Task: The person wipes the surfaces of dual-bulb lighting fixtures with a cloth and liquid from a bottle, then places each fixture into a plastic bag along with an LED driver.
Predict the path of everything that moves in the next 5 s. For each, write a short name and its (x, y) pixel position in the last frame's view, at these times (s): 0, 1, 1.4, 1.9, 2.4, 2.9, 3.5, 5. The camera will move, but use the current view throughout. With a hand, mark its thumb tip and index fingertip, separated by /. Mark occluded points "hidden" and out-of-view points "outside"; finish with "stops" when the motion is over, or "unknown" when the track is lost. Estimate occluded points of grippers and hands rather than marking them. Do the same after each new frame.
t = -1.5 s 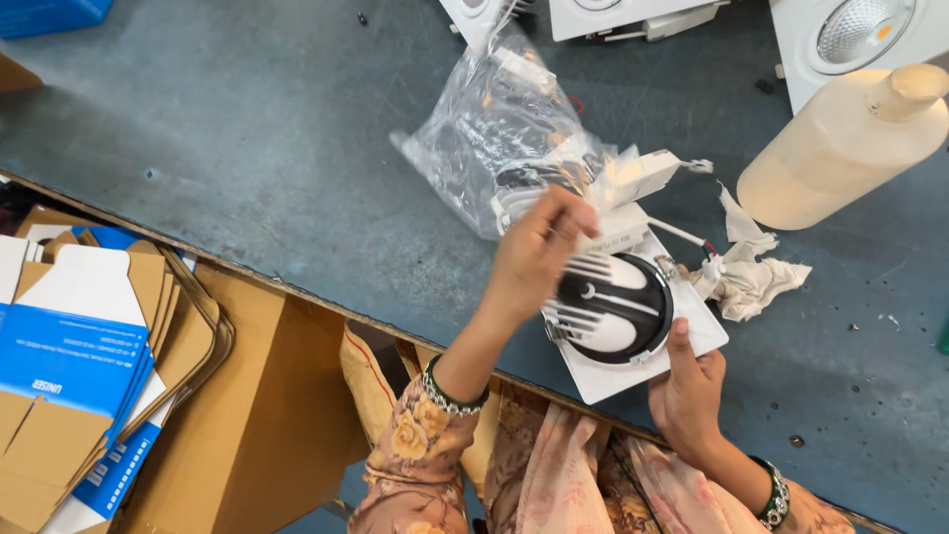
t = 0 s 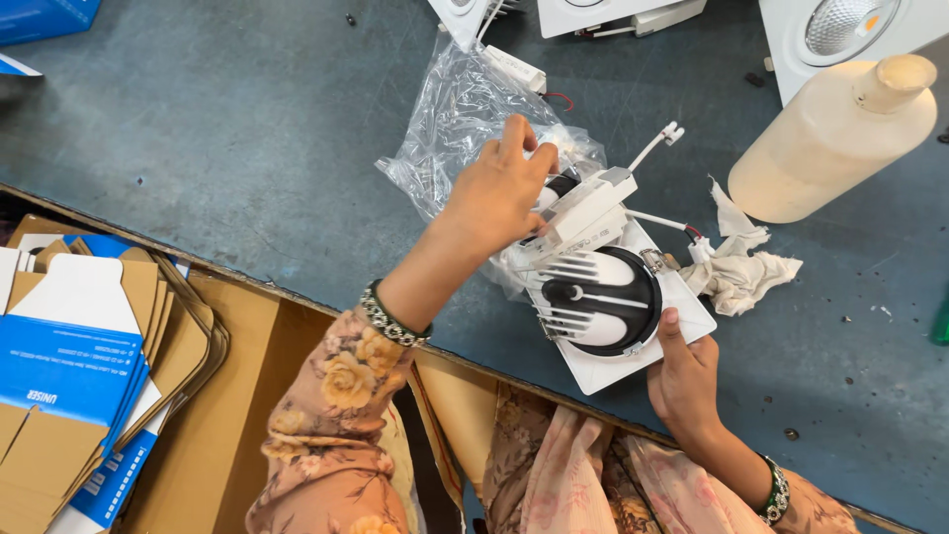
white dual-bulb light fixture: (581, 267) (591, 253) (593, 249) (592, 244) (585, 247) (567, 218) (524, 210) (529, 209)
clear plastic bag: (474, 148) (550, 169) (554, 217) (565, 221) (560, 220) (554, 213) (530, 205) (532, 210)
left hand: (540, 233)/(550, 174) (637, 286)/(650, 247) (620, 343)/(625, 340) (555, 344)/(516, 310) (549, 347)/(538, 336) (552, 360)/(542, 367) (489, 322)/(484, 324) (548, 307)/(541, 295)
right hand: (673, 312)/(652, 299) (685, 304)/(667, 285) (697, 294)/(676, 268) (687, 295)/(670, 283) (684, 297)/(661, 279) (642, 274)/(626, 265) (676, 287)/(649, 280) (724, 452)/(708, 467)

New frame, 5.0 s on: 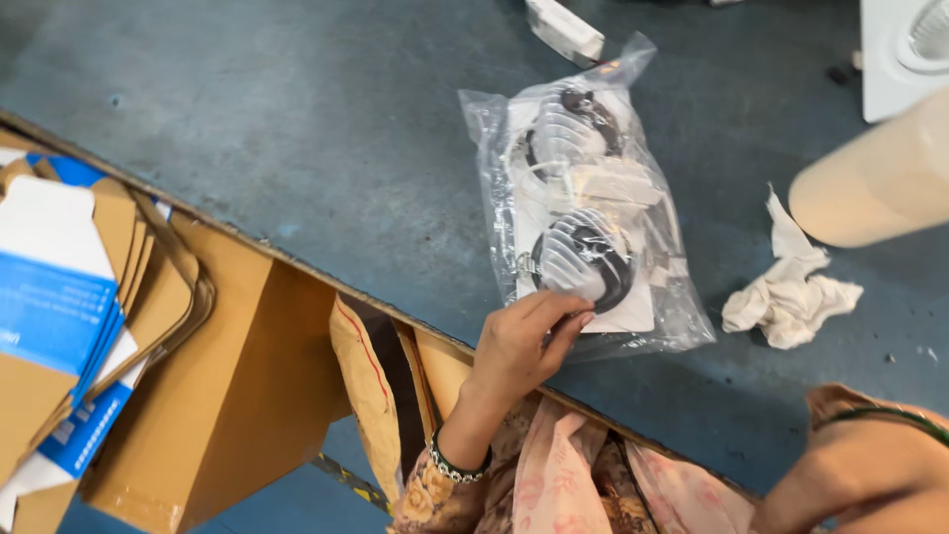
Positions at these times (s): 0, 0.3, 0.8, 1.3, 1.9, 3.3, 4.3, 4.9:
white dual-bulb light fixture: (581, 205) (581, 205) (552, 217) (524, 224) (352, 185) (125, 48) stops
clear plastic bag: (583, 205) (580, 200) (558, 216) (528, 203) (346, 174) (117, 44) stops
white dual-bulb light fixture: outside outside outside outside outside outside outside (585, 170)
left hand: (586, 316)/(580, 302) (611, 302)/(590, 223) (605, 272)/(599, 230) (558, 245)/(539, 224) (438, 233)/(418, 203) outside (499, 105)/(479, 101) (678, 175)/(675, 139)
right hand: outside (862, 529)/outside (719, 320)/(699, 291) (573, 347)/(608, 266) (529, 312)/(509, 255) (638, 378)/(632, 354) (628, 402)/(620, 359) (672, 393)/(668, 358)

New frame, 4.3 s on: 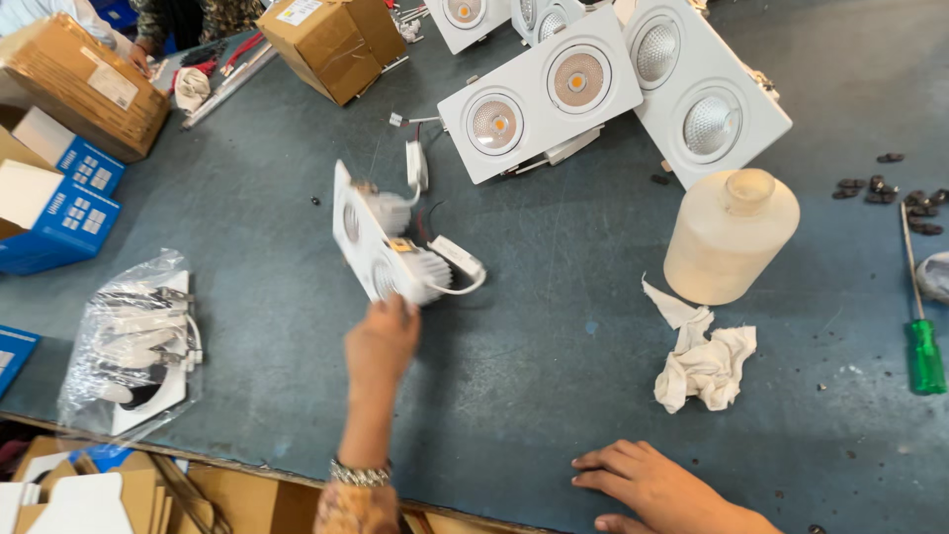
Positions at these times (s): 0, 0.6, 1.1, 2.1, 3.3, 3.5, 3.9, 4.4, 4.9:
white dual-bulb light fixture: (374, 245) (430, 374) (443, 359) (436, 368) (406, 386) (398, 382) (405, 360) (404, 364) (401, 367)
crumpled white cloth: (703, 360) (703, 360) (712, 370) (758, 150) (562, 263) (546, 322) (548, 337) (511, 281) (528, 255)
off-white plastic bottle: (730, 237) (730, 237) (730, 237) (736, 229) (646, 270) stops
left hand: (413, 305)/(399, 306) (535, 325)/(523, 301) (398, 399)/(402, 368) (439, 420)/(418, 374) (462, 420)/(439, 378) (462, 423)/(444, 380) (464, 427)/(440, 376) (461, 418)/(447, 374) (465, 421)/(449, 376)
right hand: (596, 528)/(578, 484) (615, 506)/(601, 473) (714, 390)/(716, 369) (705, 249)/(786, 166) (569, 280)/(574, 276) (540, 319)/(541, 321) (535, 332)/(538, 338) (506, 299)/(506, 285) (533, 274)/(518, 261)

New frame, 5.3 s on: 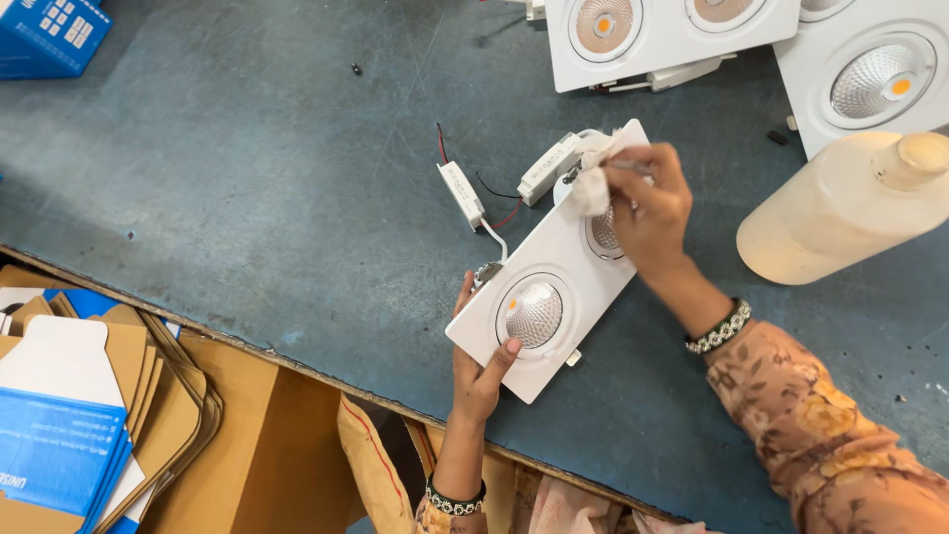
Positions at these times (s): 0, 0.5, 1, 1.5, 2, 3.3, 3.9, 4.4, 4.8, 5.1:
white dual-bulb light fixture: (562, 263) (560, 264) (578, 261) (585, 264) (579, 264) (580, 256) (577, 257) (571, 253) stops
crumpled white cloth: (595, 174) (566, 209) (537, 264) (542, 376) (493, 346) (596, 299) (581, 291) (576, 272) (582, 311) (569, 277)
left hand: (519, 342)/(500, 290) (514, 343)/(497, 290) (482, 368)/(497, 283) (489, 342)/(505, 284) (462, 344)/(491, 281) (500, 340)/(499, 286) stops
right hand: (605, 190)/(596, 176) (581, 220)/(569, 203) (543, 288)/(528, 280) (568, 409)/(542, 392) (525, 395)/(502, 384) (611, 316)/(594, 308) (612, 302)/(598, 292) (602, 281)/(595, 278) (614, 318)/(593, 309) (600, 286)/(585, 285)

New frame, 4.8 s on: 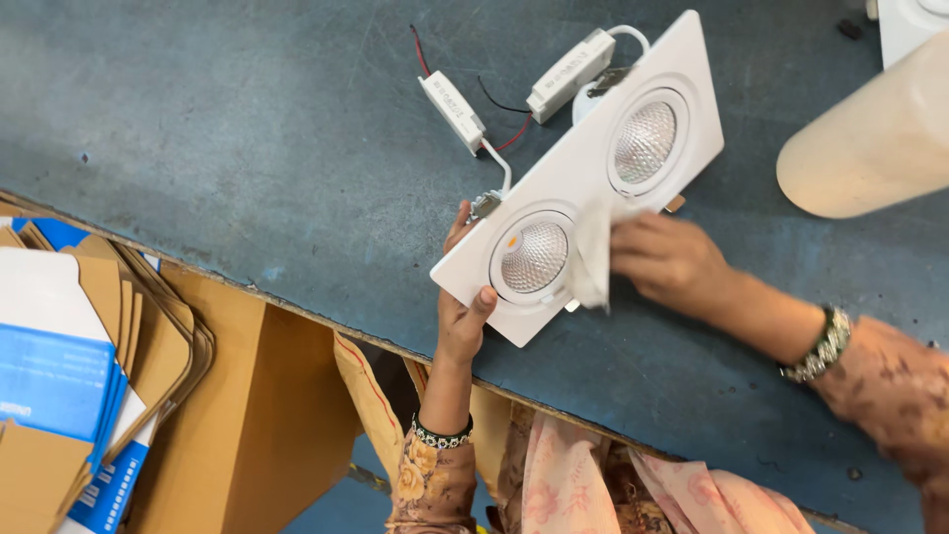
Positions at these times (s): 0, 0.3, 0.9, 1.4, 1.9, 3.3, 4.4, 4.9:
crumpled white cloth: (592, 255) (578, 216) (615, 227) (550, 301) (582, 279) (717, 88) (701, 109) (624, 211)
left hand: (493, 291)/(491, 227) (492, 290)/(489, 225) (506, 287)/(501, 223) (482, 279)/(474, 215) (483, 275)/(471, 215) (494, 284)/(473, 217) (504, 286)/(483, 220) (498, 285)/(471, 220)
right hand: (628, 263)/(604, 254) (614, 227)/(596, 226) (636, 250)/(629, 245) (572, 337)/(556, 319) (620, 292)/(609, 279) (708, 136)/(710, 125) (698, 134)/(711, 117) (628, 214)/(630, 200)

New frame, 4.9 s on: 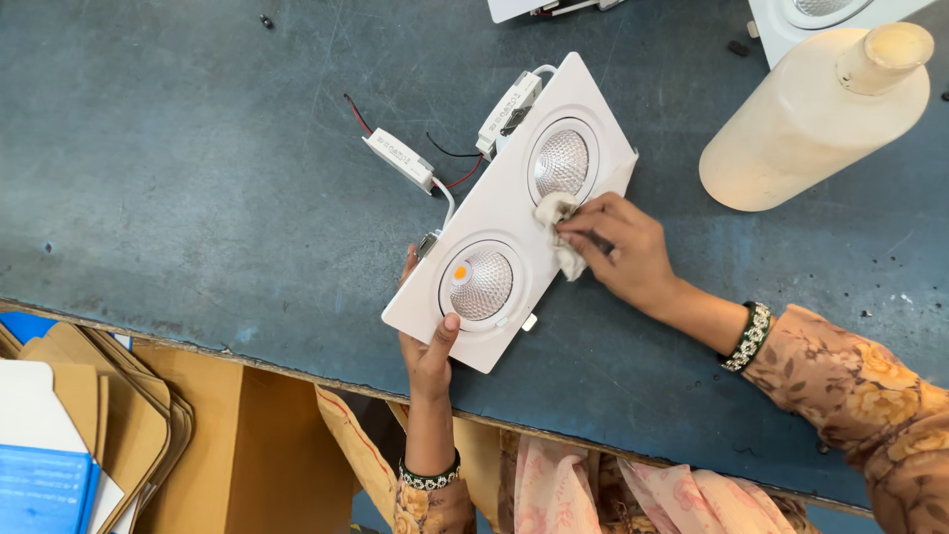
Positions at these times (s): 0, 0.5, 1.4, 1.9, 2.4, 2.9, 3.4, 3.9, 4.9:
crumpled white cloth: (560, 233) (514, 227) (561, 113) (573, 146) (623, 224) (763, 280) (740, 303) (747, 320) (733, 309)
left hand: (454, 315)/(426, 259) (458, 313)/(429, 261) (464, 318)/(422, 257) (466, 315)/(438, 264) (468, 307)/(437, 255) (444, 482)/(433, 394) (618, 403)/(614, 375) (591, 333)/(583, 308) (533, 432)/(537, 405)
right hand: (564, 235)/(563, 222) (506, 212)/(511, 198) (549, 142)/(560, 121) (576, 145)/(575, 130) (612, 201)/(613, 189) (789, 249)/(780, 249) (718, 284)/(714, 258) (697, 312)/(692, 285) (767, 327)/(759, 298)

